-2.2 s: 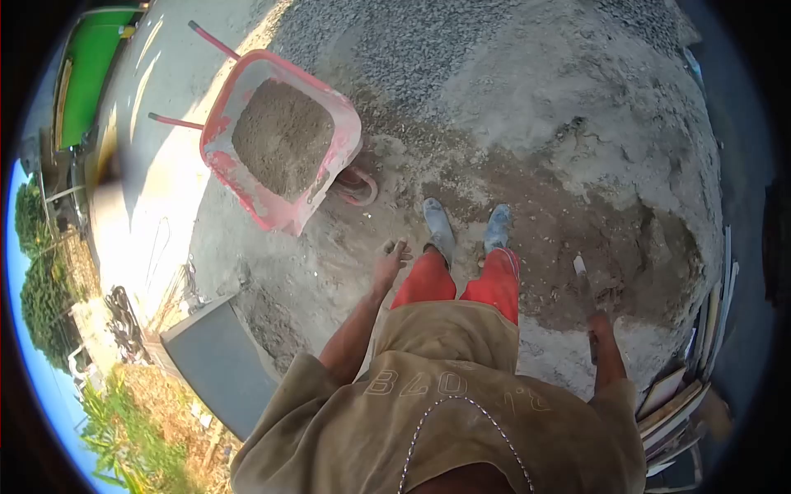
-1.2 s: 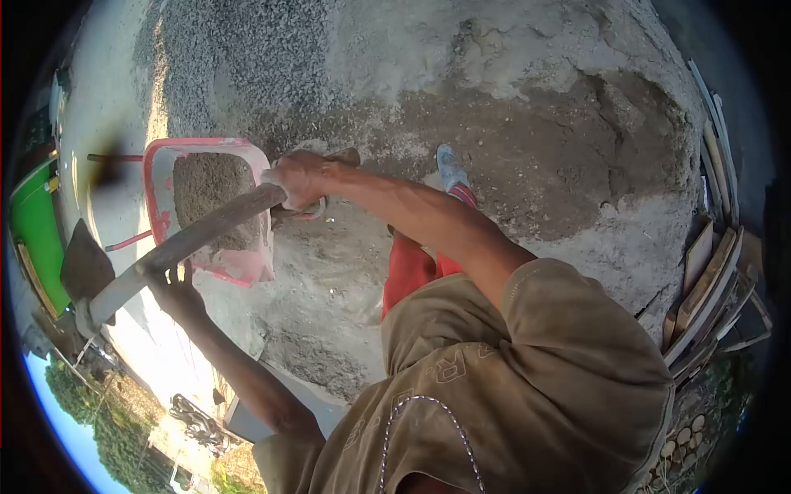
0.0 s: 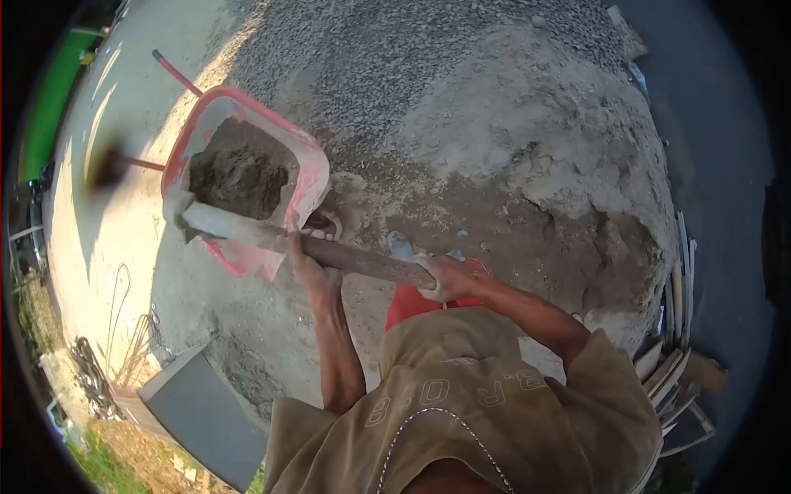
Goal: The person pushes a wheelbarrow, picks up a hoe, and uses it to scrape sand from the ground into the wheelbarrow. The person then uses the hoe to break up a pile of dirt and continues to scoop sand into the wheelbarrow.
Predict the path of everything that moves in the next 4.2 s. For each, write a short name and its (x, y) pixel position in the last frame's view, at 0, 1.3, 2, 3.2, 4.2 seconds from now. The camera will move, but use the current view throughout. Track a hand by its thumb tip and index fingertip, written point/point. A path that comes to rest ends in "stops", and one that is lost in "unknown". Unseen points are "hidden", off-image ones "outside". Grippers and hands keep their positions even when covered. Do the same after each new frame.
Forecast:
long wooden-handled hoe: (284, 242) (442, 246) (275, 191) (261, 243) (536, 334)
left hand: (290, 227)/(304, 229) (412, 250)/(431, 262) (264, 193)/(262, 183) (267, 236)/(280, 235) (365, 329)/(364, 330)
right hand: (427, 293)/(411, 260) (476, 319)/(485, 304) (385, 236)/(381, 218) (373, 310)/(369, 276) (538, 357)/(542, 357)

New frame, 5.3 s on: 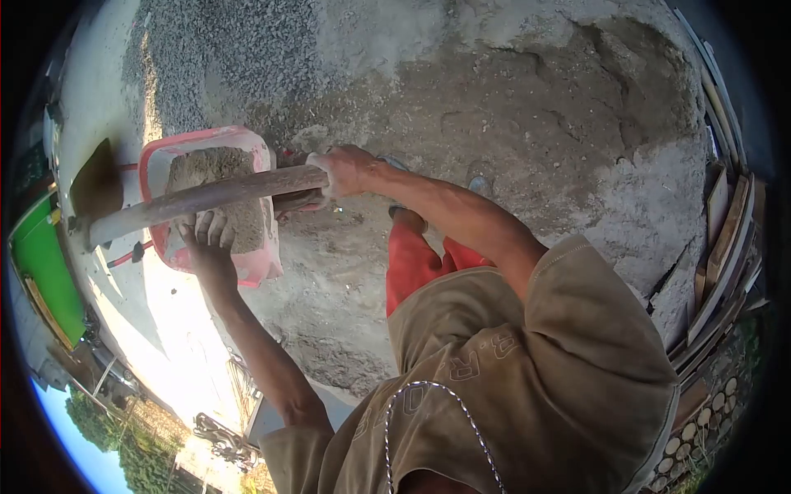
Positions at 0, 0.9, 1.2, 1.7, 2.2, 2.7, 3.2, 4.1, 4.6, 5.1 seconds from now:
long wooden-handled hoe: (179, 204) (344, 213) (192, 273) (440, 157) (498, 196) (235, 285) (282, 216) (340, 246) (142, 300) (579, 141)
left hand: (186, 233)/(201, 217) (318, 204)/(354, 188) (193, 263)/(205, 253) (339, 264)/(353, 258) (377, 284)/(384, 277) (244, 290)/(256, 274) (267, 261)/(268, 246) (324, 235)/(354, 225) (128, 294)/(133, 275) (380, 275)/(379, 279)
right hand: (338, 189)/(325, 167) (432, 293)/(440, 261) (354, 243)/(338, 219) (531, 226)/(531, 211) (516, 222)/(521, 227) (403, 328)/(392, 297) (417, 238)/(407, 215) (438, 335)/(447, 308) (263, 255)/(236, 234) (599, 189)/(604, 183)

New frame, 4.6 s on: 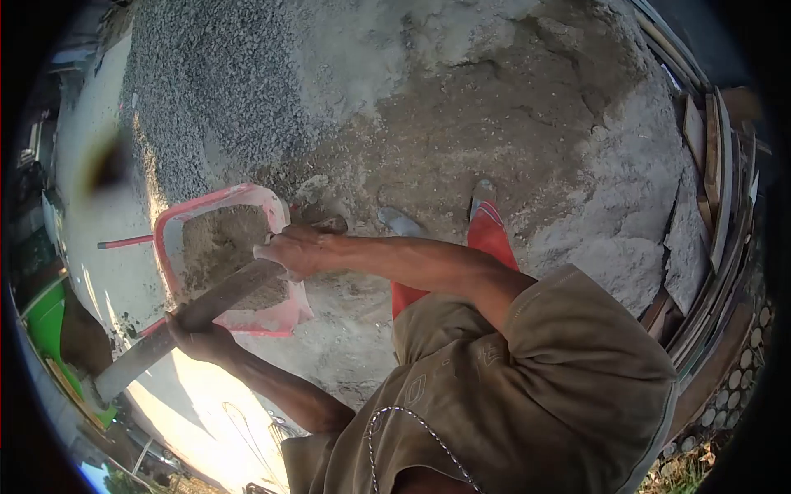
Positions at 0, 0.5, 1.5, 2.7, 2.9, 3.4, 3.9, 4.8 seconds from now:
long wooden-handled hoe: (185, 321) (549, 122) (262, 305) (453, 196) (355, 258) (190, 352) (533, 203) (285, 320)
left hand: (170, 317)/(174, 301) (407, 287)/(407, 293) (242, 295)/(248, 286) (406, 268)/(417, 264) (337, 257)/(355, 243) (180, 355)/(181, 329) (405, 330)/(411, 330) (260, 311)/(272, 312)
right hand: (299, 268)/(272, 252) (580, 157)/(582, 151) (398, 274)/(384, 250) (484, 225)/(491, 224) (450, 306)/(451, 282) (313, 287)/(290, 271) (557, 244)/(558, 237) (426, 310)/(404, 288)

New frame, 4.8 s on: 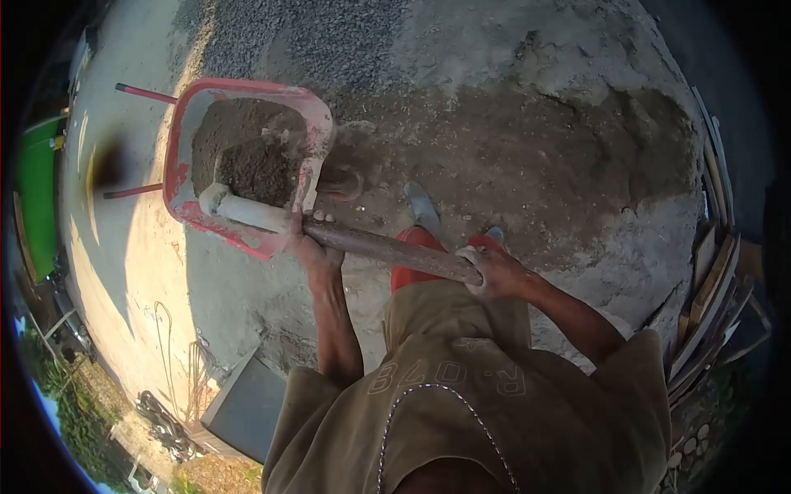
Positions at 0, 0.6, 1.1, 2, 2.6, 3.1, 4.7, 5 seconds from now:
long wooden-handled hoe: (319, 231) (417, 104) (537, 161) (282, 112) (565, 194) (483, 189) (532, 207) (389, 213)
left hand: (293, 209)/(307, 216) (379, 206)/(373, 202) (396, 368)/(399, 366) (277, 70)/(261, 76) (360, 341)/(361, 344) (447, 209)/(463, 218) (452, 250)/(457, 252) (384, 198)/(401, 198)
right hand: (468, 284)/(456, 254) (503, 181)/(503, 166) (537, 183)/(537, 186) (429, 182)/(422, 150) (572, 222)/(576, 222) (559, 255)/(563, 238) (568, 243)/(570, 244) (541, 309)/(540, 283)

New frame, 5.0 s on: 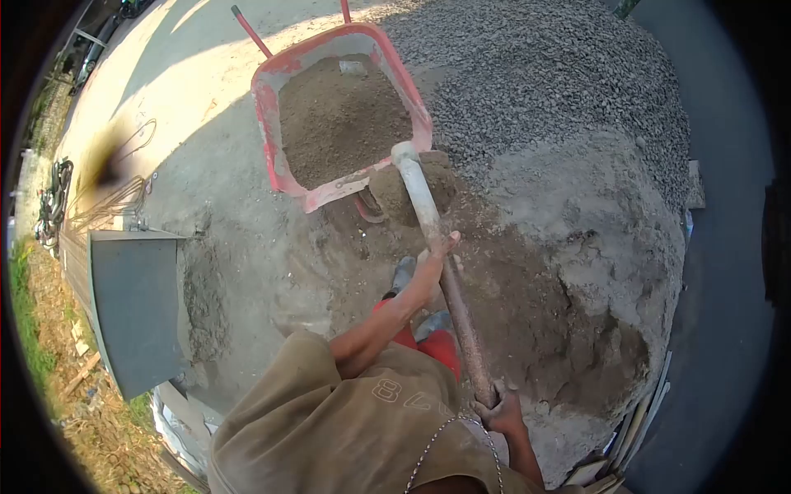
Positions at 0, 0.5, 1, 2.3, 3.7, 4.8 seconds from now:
long wooden-handled hoe: (438, 247) (442, 107) (503, 343) (558, 212) (397, 121) (496, 342)
left hand: (451, 234)/(452, 246) (478, 191)/(458, 156) (338, 309)/(333, 311) (564, 255)/(550, 244) (468, 211)/(451, 205) (325, 417)/(330, 418)
right hand: (471, 399)/(483, 381) (462, 254)/(477, 236) (484, 376)/(483, 379) (506, 321)/(521, 311) (459, 314)/(473, 294) (507, 373)/(513, 376)

